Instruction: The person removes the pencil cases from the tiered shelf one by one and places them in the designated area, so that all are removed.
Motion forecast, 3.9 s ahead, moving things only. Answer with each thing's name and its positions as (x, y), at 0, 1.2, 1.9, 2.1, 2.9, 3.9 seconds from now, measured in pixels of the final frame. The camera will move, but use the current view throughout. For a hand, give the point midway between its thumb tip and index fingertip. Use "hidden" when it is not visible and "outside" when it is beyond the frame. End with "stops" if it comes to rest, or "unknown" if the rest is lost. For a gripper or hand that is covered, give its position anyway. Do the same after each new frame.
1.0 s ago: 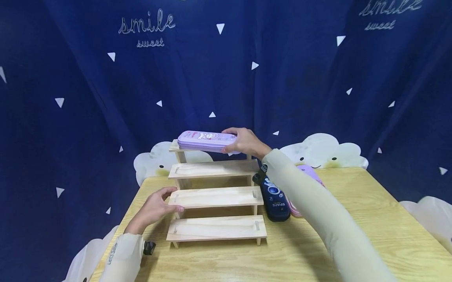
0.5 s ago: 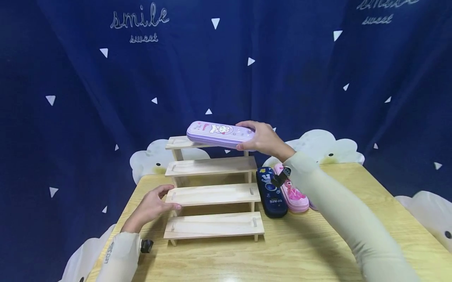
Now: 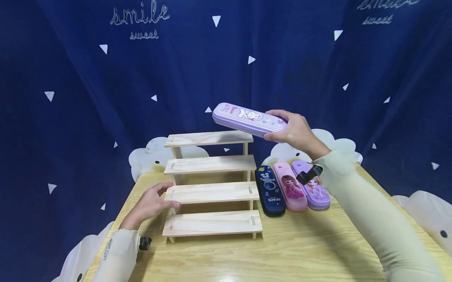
lavender pencil case with white cartoon character: (250, 120) (321, 128) (339, 144) (341, 149) (334, 174) (327, 179)
right hand: (266, 125) (335, 137) (351, 153) (353, 157) (346, 181) (338, 186)

